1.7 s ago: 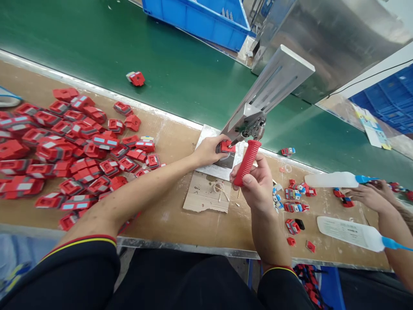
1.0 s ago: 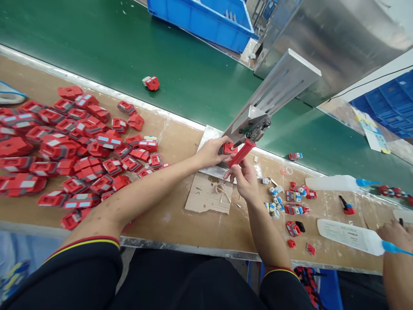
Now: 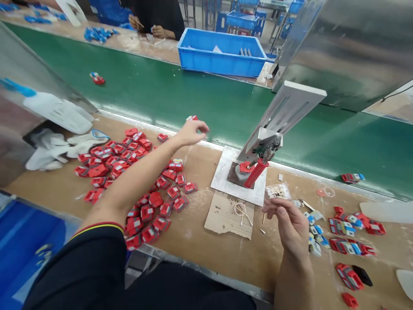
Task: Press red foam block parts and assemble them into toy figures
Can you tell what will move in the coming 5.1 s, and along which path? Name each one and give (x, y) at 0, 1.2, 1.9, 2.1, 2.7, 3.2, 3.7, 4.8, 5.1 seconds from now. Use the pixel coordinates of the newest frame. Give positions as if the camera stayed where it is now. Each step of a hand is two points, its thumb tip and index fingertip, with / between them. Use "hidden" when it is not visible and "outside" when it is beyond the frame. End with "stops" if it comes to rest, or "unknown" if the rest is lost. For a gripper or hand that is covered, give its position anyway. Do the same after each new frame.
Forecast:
red foam body with blue windows: hidden (171, 146) (222, 190) (221, 195) (228, 206) (230, 216) (229, 216) (223, 205) (225, 208)
thin wooden glue stick: (265, 215) (258, 206) (237, 206) (239, 205) (258, 212) (241, 214) stops
left hand: (205, 136)/(209, 132) (188, 135)/(178, 137) (227, 192)/(227, 181) (227, 200)/(224, 184) (236, 221)/(233, 200) (240, 225)/(238, 211) (240, 227)/(237, 211) (233, 210)/(232, 200) (234, 213)/(235, 204)
right hand: (276, 206)/(268, 202) (264, 212)/(259, 207) (240, 207)/(235, 210) (239, 208)/(236, 211) (265, 214)/(269, 218) (249, 215)/(253, 219) (247, 214)/(250, 218) (246, 210)/(245, 215) (251, 215)/(255, 219)

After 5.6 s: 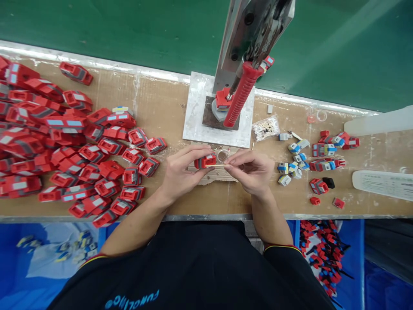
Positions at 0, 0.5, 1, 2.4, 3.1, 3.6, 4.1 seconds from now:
red foam body with blue windows: (205, 161) (204, 161) (201, 160) (206, 161) (206, 158) (205, 154) (207, 180)
small white, blue and yellow foam block: hidden hidden hidden (248, 163) (223, 164) (217, 165) (212, 198)
thin wooden glue stick: (217, 165) (221, 163) (238, 156) hidden hidden hidden hidden
left hand: (216, 164)/(215, 154) (215, 164)/(214, 154) (212, 161)/(212, 152) (216, 169)/(215, 150) (209, 164)/(215, 148) (212, 171)/(218, 154) (210, 206)/(208, 168)
right hand: (221, 165)/(227, 170) (227, 162)/(232, 166) (241, 157)/(245, 162) (242, 174)/(247, 153) (218, 169)/(224, 156) (209, 168)/(219, 164) (209, 206)/(213, 168)

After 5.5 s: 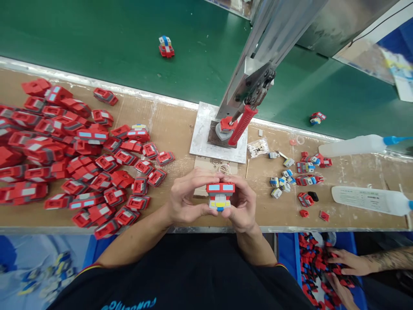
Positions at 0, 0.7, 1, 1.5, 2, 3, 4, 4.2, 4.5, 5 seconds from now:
red-handled press lever: (242, 126) (242, 126) (242, 126) outside outside outside outside outside (298, 115) outside
assembled red foam toy figure: (228, 125) (228, 125) (228, 125) (225, 120) (239, 150) (277, 117) (338, 123) stops
red foam body with blue windows: (220, 189) (163, 128) (214, 122) (205, 119) (211, 147) (189, 132) (221, 123) (225, 122) (227, 125) (210, 112)
small white, blue and yellow foam block: (220, 204) (155, 139) hidden hidden hidden (182, 140) hidden hidden hidden hidden
left hand: (220, 218)/(223, 180) (159, 106)/(158, 119) (224, 132)/(220, 120) (220, 123)/(214, 124) (235, 153)/(232, 149) (180, 129)/(187, 123) (219, 131)/(226, 119) (221, 129)/(227, 117) (225, 132)/(228, 121) (215, 122)/(210, 108)
right hand: (222, 218)/(223, 182) (240, 167)/(238, 146) (237, 167)/(222, 154) unknown

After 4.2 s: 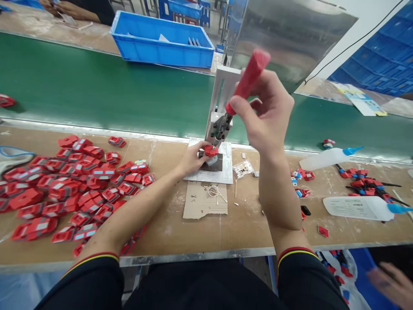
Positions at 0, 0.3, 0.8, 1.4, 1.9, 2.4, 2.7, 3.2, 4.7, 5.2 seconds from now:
red-handled press lever: (248, 81) (232, 148) (247, 90) (247, 63) (247, 63) (247, 63) (247, 63) (235, 148) (219, 163) (216, 155)
red foam body with blue windows: (210, 151) (211, 153) (196, 145) (184, 156) (185, 149) (202, 150) (209, 153) stops
left hand: (208, 157)/(211, 147) (210, 158)/(211, 150) (201, 152)/(196, 142) (192, 164)/(189, 151) (194, 154)/(190, 146) (206, 158)/(205, 144) (212, 159)/(212, 147) (212, 157)/(214, 148) stops
right hand: (226, 97)/(231, 74) (229, 144)/(223, 139) (227, 108)/(231, 90) (244, 126)/(241, 118) (205, 165)/(204, 149) (218, 155)/(220, 142) (253, 112)/(260, 83) (216, 145)/(219, 122) (212, 172)/(215, 160) (207, 163)/(209, 160)

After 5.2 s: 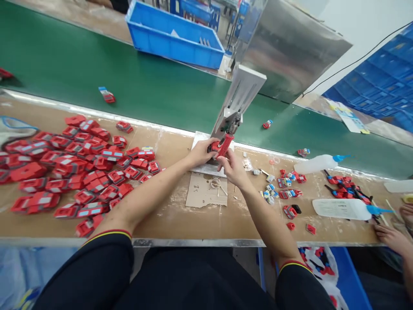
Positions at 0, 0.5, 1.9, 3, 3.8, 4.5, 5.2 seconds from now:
red foam body with grey stripe: (166, 174) (166, 174) (169, 169) (200, 181) (200, 185) (201, 187) (201, 188)
left hand: (215, 152)/(221, 143) (136, 197)/(142, 185) (163, 162)/(175, 162) (203, 186)/(201, 177) (199, 186)/(196, 188) (202, 190)/(200, 191) (203, 190)/(200, 190)
right hand: (215, 154)/(216, 153) (230, 186)/(230, 184) (232, 184)/(231, 185) (223, 183)/(221, 186) (222, 184)/(221, 187) (217, 182)/(215, 182) (219, 184)/(217, 183)

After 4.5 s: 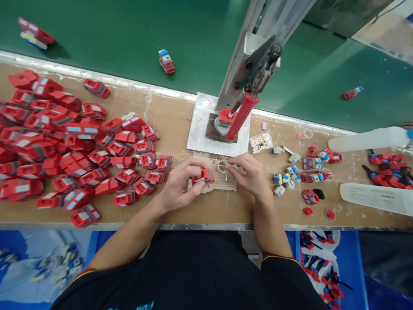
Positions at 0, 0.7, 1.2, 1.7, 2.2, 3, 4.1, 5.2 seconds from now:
thin wooden glue stick: (225, 166) (226, 166) (222, 169) (225, 178) (222, 179) (228, 166) (219, 179) (255, 164)
red foam body with grey stripe: (203, 177) (205, 176) (205, 171) (213, 181) (214, 181) (206, 174) (210, 175) (203, 168)
left hand: (204, 181)/(201, 183) (206, 180)/(201, 180) (213, 181)/(207, 167) (218, 190)/(216, 176) (218, 190)/(215, 176) (213, 181)/(209, 171) (214, 182)/(213, 174) (204, 175)/(199, 162)
right hand: (225, 166)/(223, 166) (227, 168)/(225, 167) (223, 168)/(226, 170) (232, 179)/(240, 182) (226, 178)/(237, 183) (232, 165)/(237, 172) (222, 180)/(233, 184) (307, 174)/(302, 174)

